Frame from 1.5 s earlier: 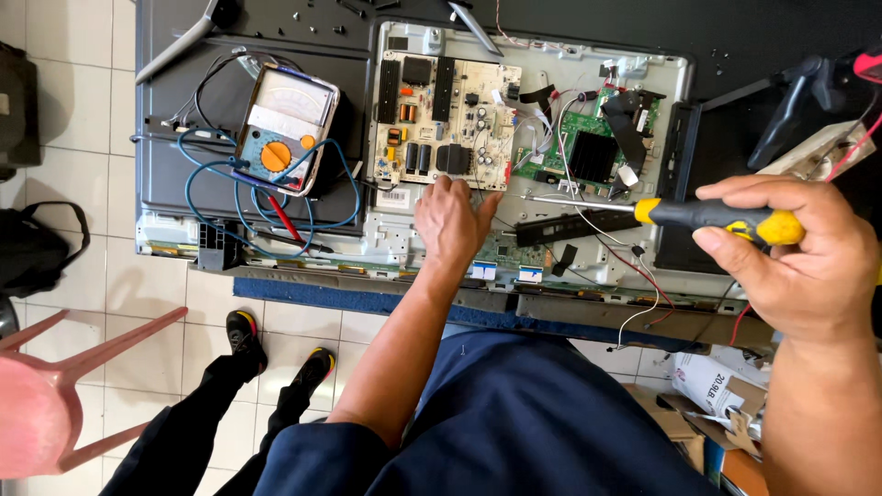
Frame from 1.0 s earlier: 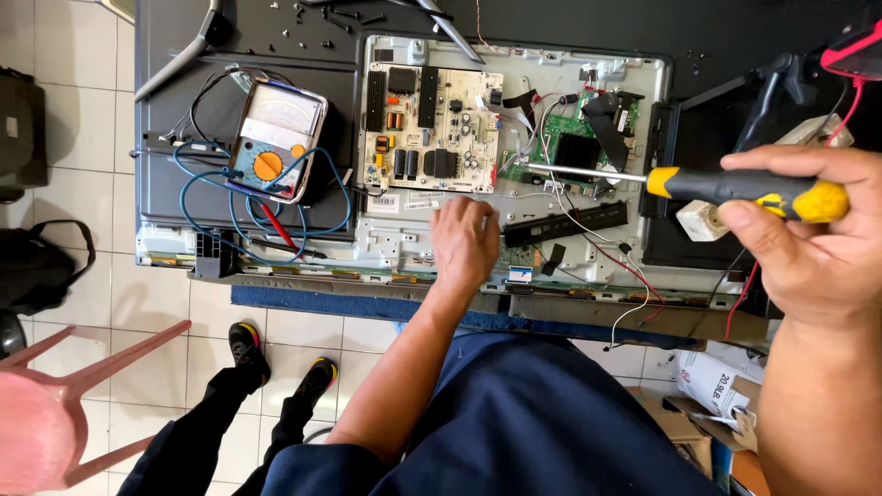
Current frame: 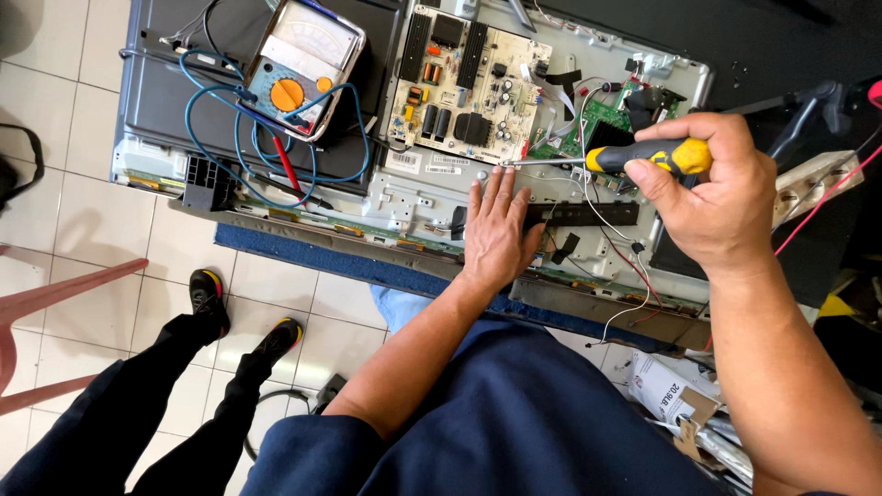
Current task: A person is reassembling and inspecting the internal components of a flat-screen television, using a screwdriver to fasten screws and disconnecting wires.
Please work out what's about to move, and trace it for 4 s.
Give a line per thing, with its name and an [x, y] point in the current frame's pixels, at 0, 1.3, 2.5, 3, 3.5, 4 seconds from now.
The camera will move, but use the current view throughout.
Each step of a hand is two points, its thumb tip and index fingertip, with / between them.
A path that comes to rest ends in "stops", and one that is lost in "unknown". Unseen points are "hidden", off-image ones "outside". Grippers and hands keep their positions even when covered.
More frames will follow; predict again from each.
yellow and black screwdriver: [613, 158] [584, 142] [581, 156] [575, 154] [566, 144] [561, 146]
left hand: [542, 224]/[527, 188] [549, 155]/[532, 155] [561, 161]/[535, 163] [554, 159]/[535, 160] [548, 163]/[543, 152] [524, 178]/[521, 154]
right hand: [632, 161]/[663, 130] [584, 173]/[597, 113] [573, 179]/[582, 117] [605, 162]/[583, 131] [574, 174]/[586, 126] [555, 178]/[562, 122]

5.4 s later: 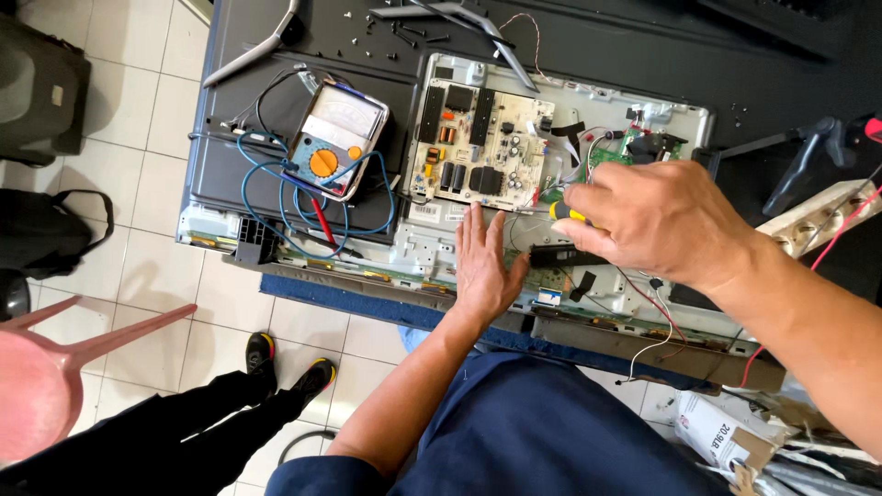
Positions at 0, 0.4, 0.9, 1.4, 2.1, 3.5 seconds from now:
yellow and black screwdriver: [562, 211] [552, 192] [409, 150] [406, 153] [394, 171] hidden
left hand: [523, 254]/[498, 212] [454, 219]/[448, 196] [407, 189]/[409, 177] [405, 190]/[409, 181] [406, 190]/[406, 185] [439, 59]/[432, 70]
right hand: [567, 224]/[573, 206] [543, 209]/[562, 172] [397, 164]/[402, 134] [400, 173]/[398, 139] [404, 177]/[382, 166] unknown

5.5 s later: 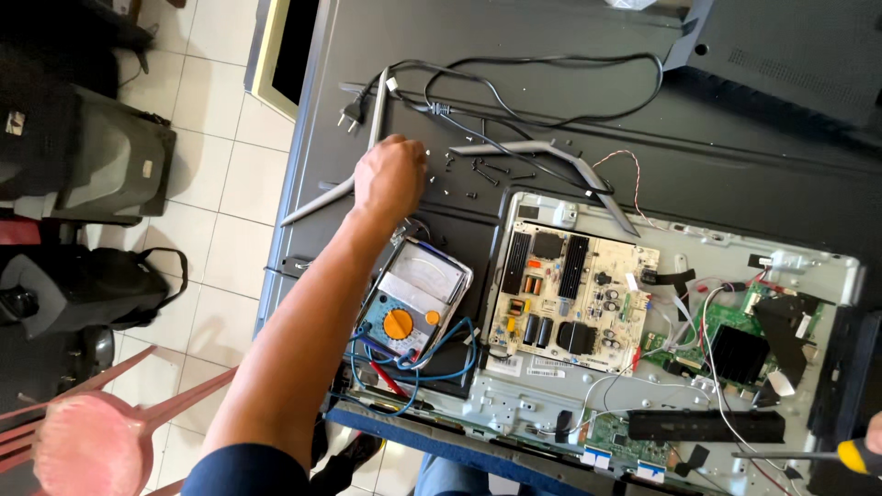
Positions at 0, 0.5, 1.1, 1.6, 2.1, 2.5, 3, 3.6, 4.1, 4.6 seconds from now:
yellow and black screwdriver: hidden [813, 459] [870, 364] [765, 274] [806, 309] [761, 435] [748, 445] [721, 476] [705, 492] [530, 395]
left hand: [428, 173]/[427, 171] [470, 142]/[472, 137] [499, 157]/[485, 159] [659, 258]/[663, 250] [669, 296]/[664, 291] [635, 381]/[639, 370] [630, 380]/[625, 373] [634, 394]/[628, 391] [625, 391]/[623, 381] [507, 363]/[496, 365]

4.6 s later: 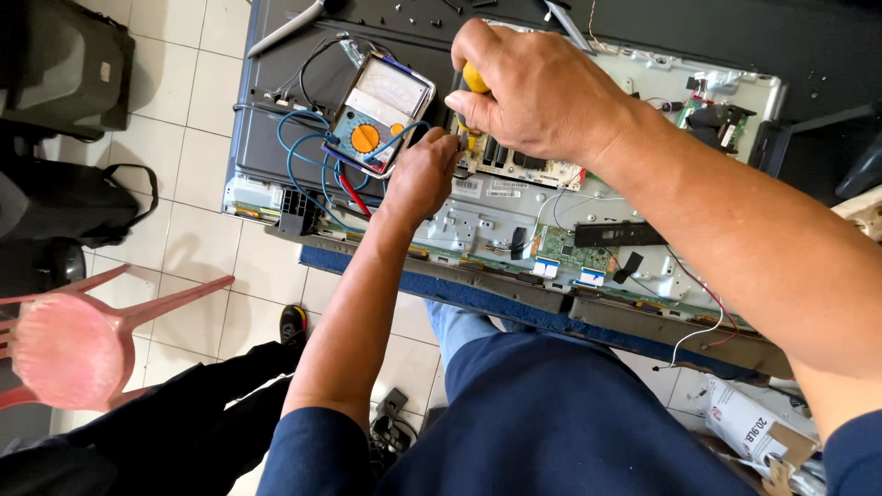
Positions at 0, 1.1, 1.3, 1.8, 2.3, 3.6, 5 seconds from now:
yellow and black screwdriver: [473, 85] [460, 100] [456, 121] [462, 111] [468, 101] [572, 39] outside
left hand: [464, 147]/[455, 157] [457, 155]/[450, 163] [456, 157]/[452, 163] [452, 163]/[451, 156] [450, 187]/[452, 184] [485, 130]/[481, 105] [492, 77]/[474, 63]
right hand: [457, 101]/[469, 62] [432, 125]/[473, 85] [451, 143]/[452, 106] [436, 123]/[453, 88] [475, 125]/[468, 80] [581, 22]/outside outside

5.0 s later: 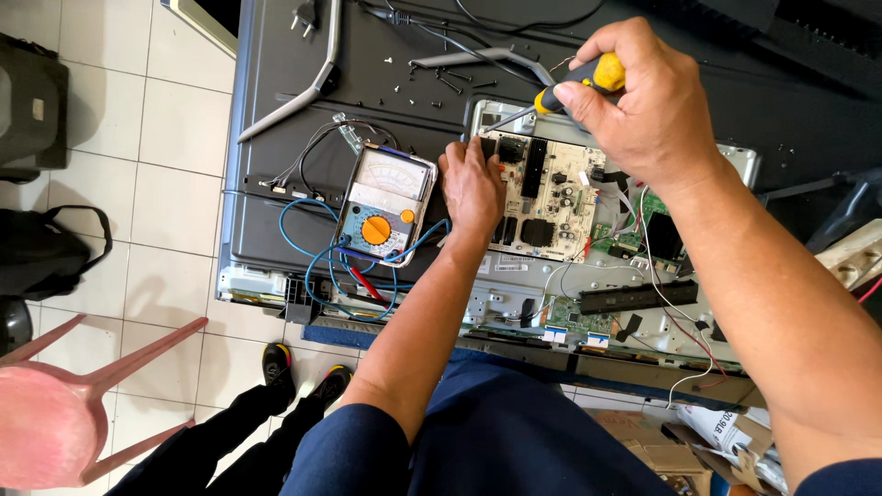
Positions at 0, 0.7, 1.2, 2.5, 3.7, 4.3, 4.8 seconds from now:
yellow and black screwdriver: [554, 98] [526, 76] [536, 82] [524, 95] [529, 98] [532, 104] [542, 89]
left hand: [494, 156]/[473, 139] [494, 158]/[476, 140] [521, 111]/[508, 103] [521, 121]/[501, 113] [511, 114]/[492, 123] [494, 111]/[496, 114] [509, 121]/[489, 130]
right hand: [563, 88]/[587, 60] [517, 80]/[533, 44] [504, 83]/[558, 52] [515, 93]/[547, 64] [529, 96]/[535, 68] [539, 95]/[529, 65] [525, 112]/[546, 83]

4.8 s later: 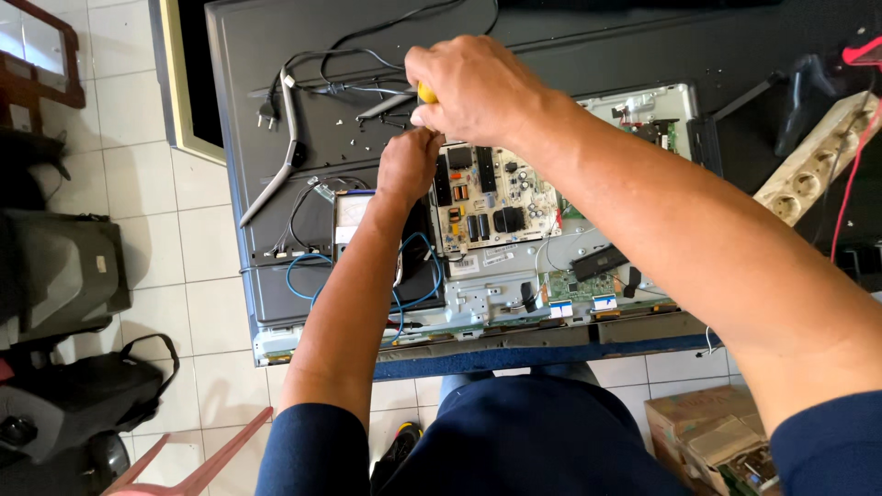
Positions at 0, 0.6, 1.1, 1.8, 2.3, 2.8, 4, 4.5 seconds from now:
yellow and black screwdriver: [427, 96] [587, 75] [594, 80] [573, 77] [567, 80] [601, 214] [619, 228] [617, 245]
left hand: [443, 135]/[430, 149] [553, 125]/[543, 134] [553, 123]/[541, 134] [550, 113]/[541, 125] [530, 243]/[529, 226] [546, 244]/[542, 224] [574, 235]/[566, 230] [572, 235]/[562, 239]
right hand: [423, 118]/[428, 91] [574, 78]/[592, 45] [591, 78]/[580, 62] [575, 82]/[571, 59] [563, 80]/[566, 50] [600, 198]/[606, 174] [614, 237]/[611, 221] [617, 249]/[612, 234]

